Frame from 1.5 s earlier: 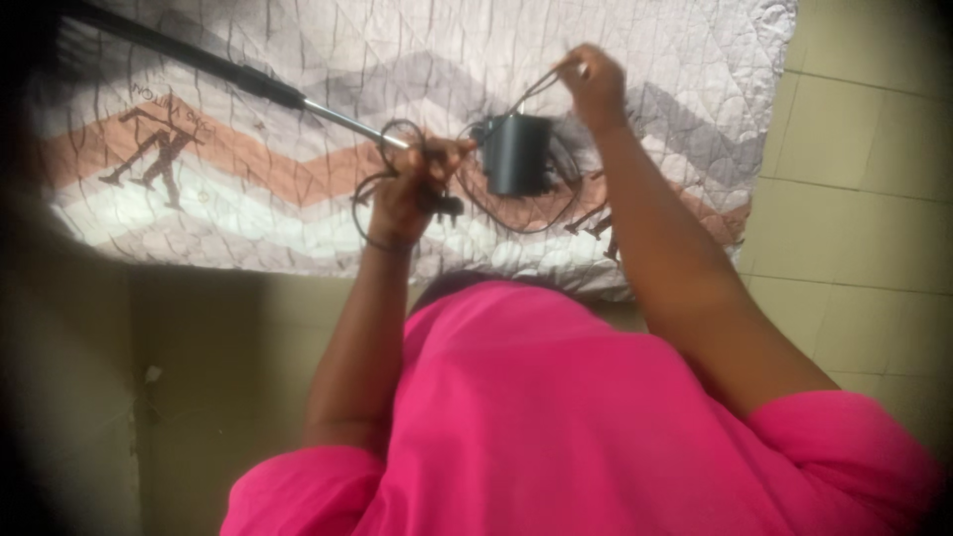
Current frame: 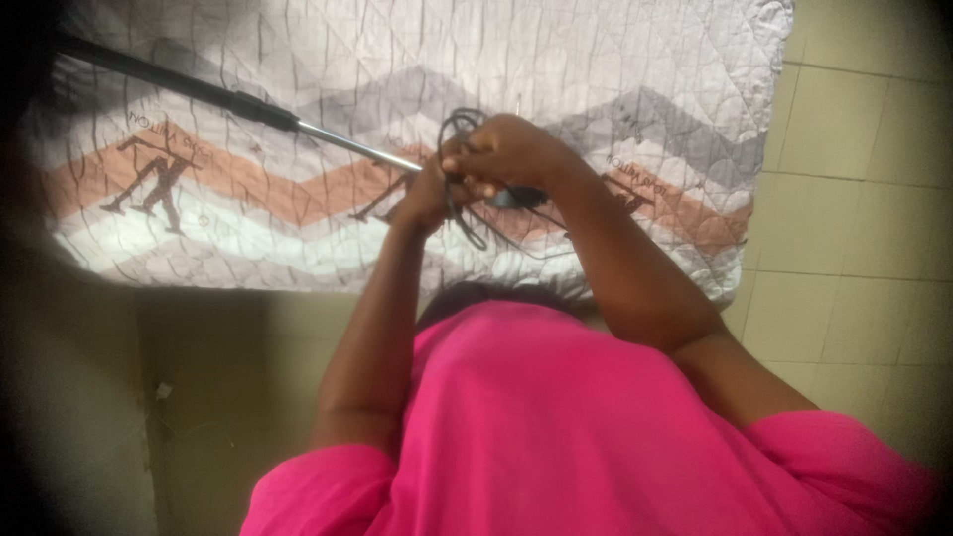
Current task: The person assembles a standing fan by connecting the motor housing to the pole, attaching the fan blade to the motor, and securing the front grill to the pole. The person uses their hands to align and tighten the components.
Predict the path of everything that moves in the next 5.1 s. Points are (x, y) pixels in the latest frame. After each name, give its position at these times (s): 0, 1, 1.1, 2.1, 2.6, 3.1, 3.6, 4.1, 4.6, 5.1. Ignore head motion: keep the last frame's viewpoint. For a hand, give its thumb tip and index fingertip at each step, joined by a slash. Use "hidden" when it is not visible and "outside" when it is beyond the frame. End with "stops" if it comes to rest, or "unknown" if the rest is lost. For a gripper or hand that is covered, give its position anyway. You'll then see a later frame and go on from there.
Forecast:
black fan motor housing: (517, 194) (517, 194) (517, 194) (508, 160) (510, 139) (510, 151) (509, 160) (537, 167) (744, 300) outside
black power cord with plug: (465, 179) (235, 131) (257, 130) (467, 197) (549, 178) (503, 197) (472, 188) (494, 192) (643, 290) (861, 376)
black-handled screwdriver: hidden hidden hidden (554, 188) (596, 184) (558, 164) (543, 170) (577, 184) (756, 366) outside
left hand: (500, 188)/(496, 151) (237, 112)/(266, 133) (282, 117)/(285, 131) (479, 165)/(468, 177) (545, 146)/(526, 168) (516, 172)/(502, 179) (505, 175)/(486, 174) (524, 203)/(513, 193) (679, 322)/(671, 277) (874, 415)/(893, 364)
right hand: (451, 164)/(465, 173) (526, 234)/(536, 235) (548, 212)/(553, 214) (538, 148)/(537, 156) (644, 145)/(595, 154) (543, 145)/(558, 149) (541, 156)/(535, 172) (552, 184)/(568, 162) (788, 328)/(780, 299) outside

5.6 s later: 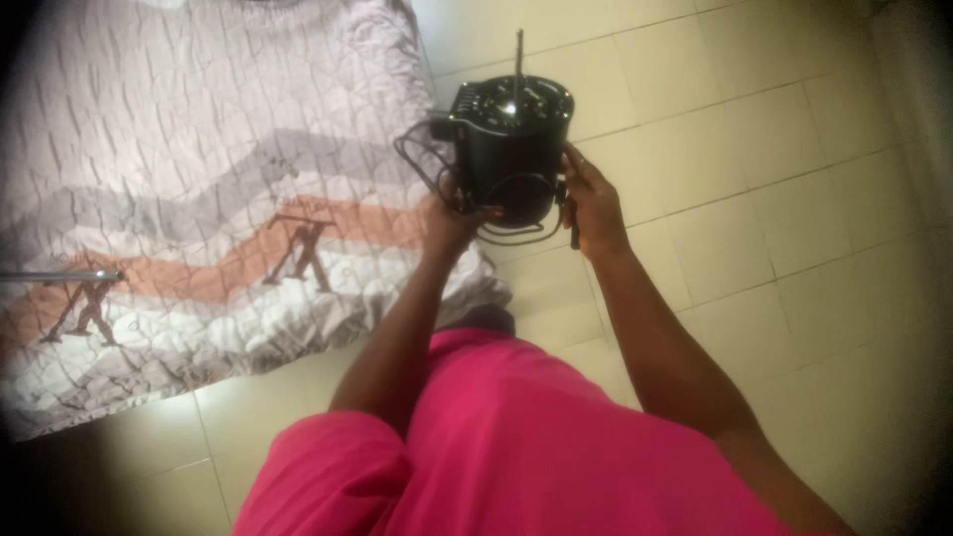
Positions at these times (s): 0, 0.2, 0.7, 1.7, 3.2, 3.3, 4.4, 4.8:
black fan motor housing: (509, 149) (528, 70) outside outside (126, 38) stops
black power cord with plug: (450, 186) (468, 118) (454, 37) outside (132, 54) (131, 55) (109, 88) (109, 88)
black-handled screwdriver: (573, 217) (600, 139) outside outside (211, 35) (208, 30) outside outside
left hand: (495, 213)/(467, 165) (517, 147)/(483, 100) (512, 25)/(461, 7) outside unknown
right hand: (567, 165)/(559, 144) (591, 78)/(582, 66) outside outside (176, 24)/(178, 36) (173, 19)/(172, 31) outside outside

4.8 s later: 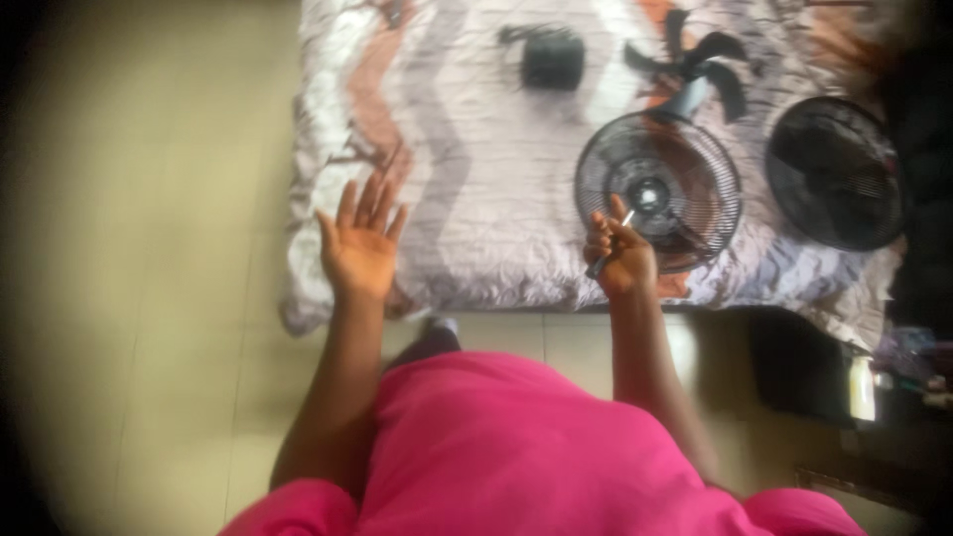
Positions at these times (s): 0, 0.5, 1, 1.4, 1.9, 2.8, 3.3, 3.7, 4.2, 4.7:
black-handled screwdriver: (610, 246) (400, 248) (144, 216) (141, 95) outside outside outside outside outside outside
left hand: (315, 211)/(351, 178) (88, 273)/(137, 229) outside outside outside outside outside outside outside outside
right hand: (613, 217)/(613, 194) (426, 201)/(417, 195) (188, 173)/(189, 176) (185, 73)/(190, 79) outside outside outside outside outside outside

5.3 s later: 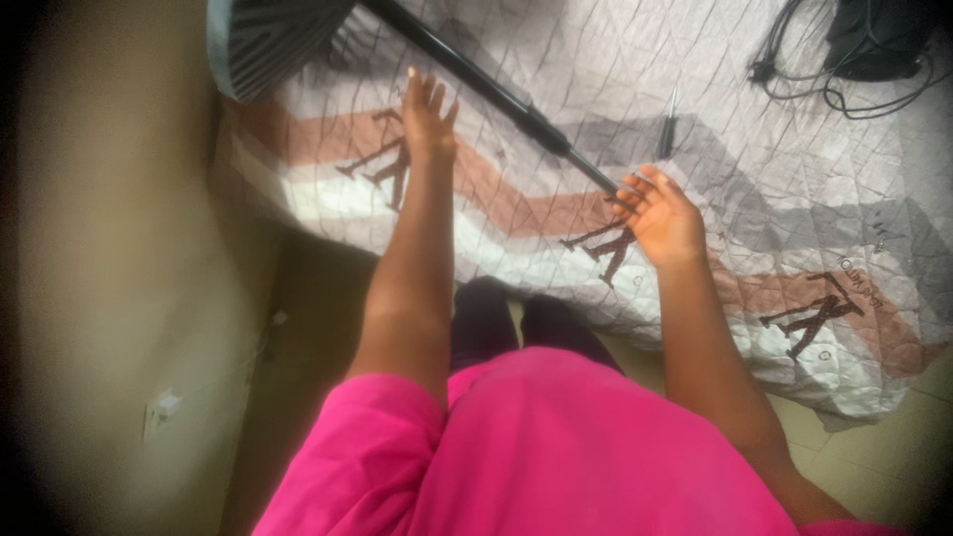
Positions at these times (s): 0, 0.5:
fan stand pole with round black base: (439, 52) (458, 66)
left hand: (412, 81)/(419, 74) outside/(400, 5)
right hand: (665, 180)/(646, 170) (637, 203)/(622, 194)

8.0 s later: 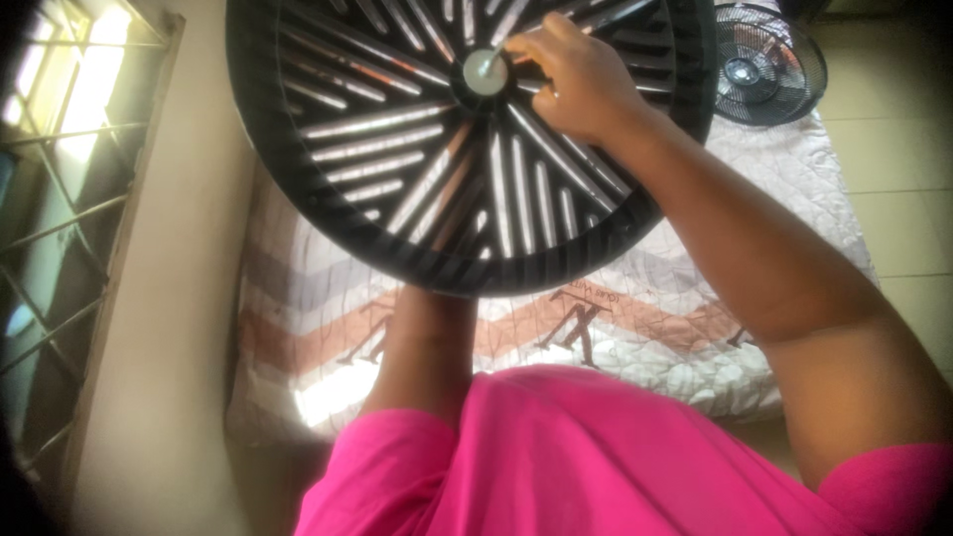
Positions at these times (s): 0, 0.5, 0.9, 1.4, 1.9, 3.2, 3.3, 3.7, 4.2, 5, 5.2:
fan stand pole with round black base: (474, 112) (490, 106) (472, 103) (484, 87) (500, 116) (521, 177) (523, 178) (531, 187) stops
metal base bolt with washer: (485, 70) (490, 82) (466, 72) (468, 62) (489, 98) (513, 156) (515, 156) (520, 167) (515, 171) (512, 168) (518, 162)
right hand: (547, 88)/(512, 53) (492, 135)/(483, 113) (470, 110)/(464, 100) (472, 96)/(468, 89) (481, 133)/(482, 120) (547, 172)/(528, 172) (553, 164)/(538, 161) (547, 192)/(525, 199) (532, 184)/(507, 167) (520, 193)/(494, 172) (529, 182)/(507, 174)

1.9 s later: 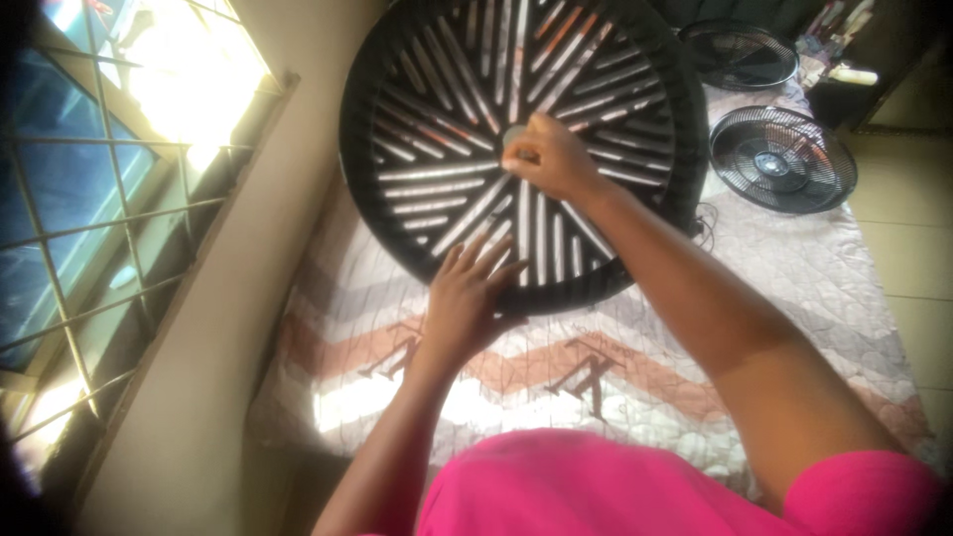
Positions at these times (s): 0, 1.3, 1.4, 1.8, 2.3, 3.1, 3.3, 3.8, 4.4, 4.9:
fan stand pole with round black base: (521, 152) (532, 199) (534, 200) (540, 208) (538, 208) (537, 202) (538, 205) (530, 199) stops
metal base bolt with washer: (517, 141) (530, 185) (531, 186) (533, 193) (530, 197) (527, 193) stops
left hand: (527, 322)/(527, 263) (538, 365)/(535, 307) (539, 366)/(536, 309) (545, 373)/(542, 316) (545, 373)/(542, 317) (542, 369)/(540, 311) (541, 366)/(534, 303) (534, 365)/(523, 296) (531, 364)/(520, 297) (527, 369)/(517, 302)
right hand: (508, 167)/(509, 158) (556, 201)/(540, 199) (561, 196)/(549, 191) (554, 217)/(535, 218) (543, 210)/(523, 192) (532, 215)/(512, 194) (541, 208)/(523, 197) (530, 196)/(512, 168) (550, 186)/(522, 156) (560, 188)/(540, 154)

